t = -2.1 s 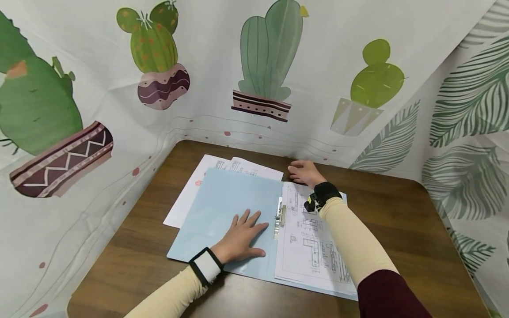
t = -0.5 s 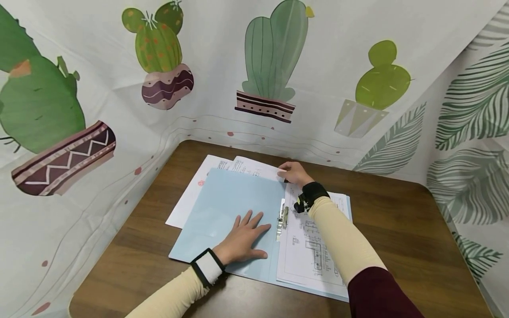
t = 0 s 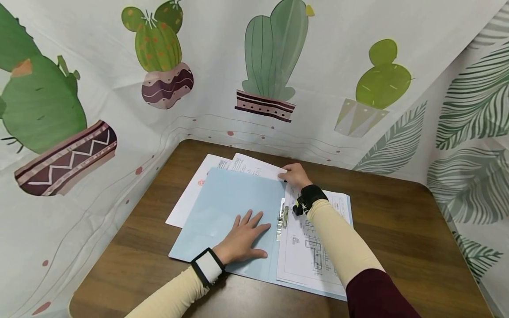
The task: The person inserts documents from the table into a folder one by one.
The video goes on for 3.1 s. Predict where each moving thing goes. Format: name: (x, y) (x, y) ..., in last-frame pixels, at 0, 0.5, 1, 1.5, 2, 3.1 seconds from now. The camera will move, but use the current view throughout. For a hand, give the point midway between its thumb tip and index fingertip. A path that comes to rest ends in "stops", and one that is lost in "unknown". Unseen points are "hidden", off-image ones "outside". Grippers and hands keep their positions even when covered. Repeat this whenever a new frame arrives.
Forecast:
white sheet with technical drawing: (258, 168) (257, 167) (255, 165) (253, 161) (253, 156) (295, 126)
right hand: (276, 172) (276, 173) (276, 164) (275, 152) (279, 136) (331, 107)

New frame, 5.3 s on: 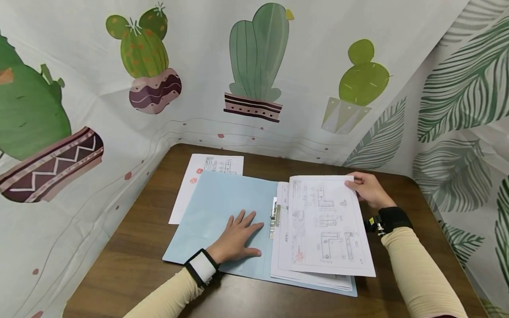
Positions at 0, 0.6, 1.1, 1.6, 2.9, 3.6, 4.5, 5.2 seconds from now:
white sheet with technical drawing: (326, 223) (319, 230) (313, 233) stops
right hand: (340, 180) (334, 187) (328, 190) (326, 191) (325, 205) (320, 217) (320, 217) unknown

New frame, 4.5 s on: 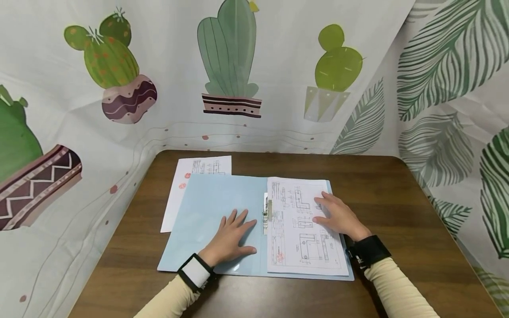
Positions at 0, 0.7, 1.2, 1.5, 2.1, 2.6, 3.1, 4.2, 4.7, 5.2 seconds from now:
white sheet with red stamps: (187, 178) (187, 178) (187, 178) (187, 178) (187, 178) (195, 172) (189, 175) (183, 180) (181, 175) (188, 156)
left hand: (253, 235) (227, 216) (198, 192) (184, 186) (173, 190) (176, 189) (174, 187) (157, 181) (152, 158) (157, 141)

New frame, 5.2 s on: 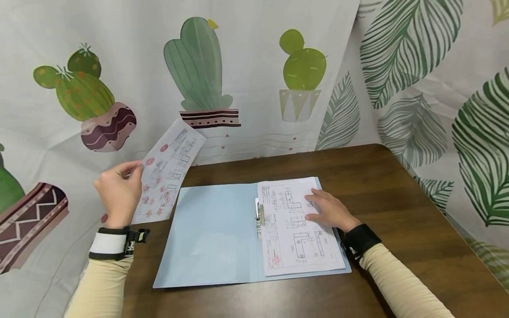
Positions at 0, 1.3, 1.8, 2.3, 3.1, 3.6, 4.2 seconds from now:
white sheet with red stamps: (165, 172) (253, 188) (264, 192) (275, 196) (301, 206) (304, 209) (299, 217)
left hand: (137, 162) (219, 184) (230, 187) (235, 194) (241, 227) (243, 237) (242, 239)
right hand: (302, 207) (286, 190) (291, 195) (301, 195) (324, 201) (327, 205) (321, 210)

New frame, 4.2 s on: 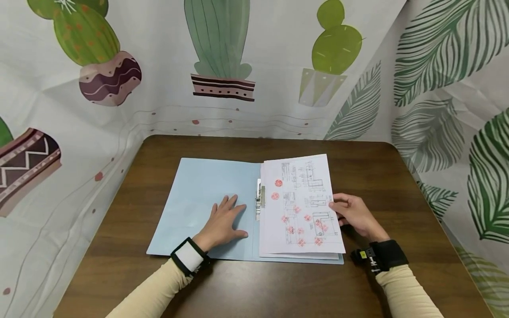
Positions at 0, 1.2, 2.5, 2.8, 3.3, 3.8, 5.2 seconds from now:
left hand: (243, 220) (243, 220) (243, 219) (246, 211) (254, 180) (261, 179) (256, 203)
right hand: (325, 201) (322, 204) (304, 213) stops

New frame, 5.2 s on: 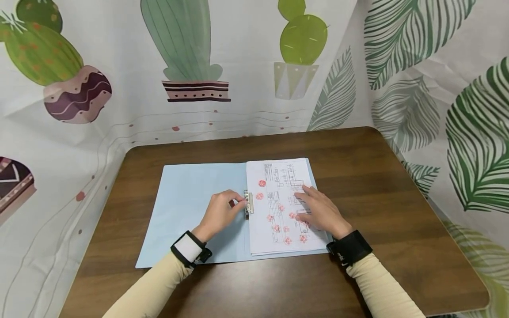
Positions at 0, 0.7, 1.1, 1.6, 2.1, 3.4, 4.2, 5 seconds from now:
left hand: (242, 204) (245, 203) (246, 202) (245, 201) (246, 201) (171, 191) (148, 184) (193, 157)

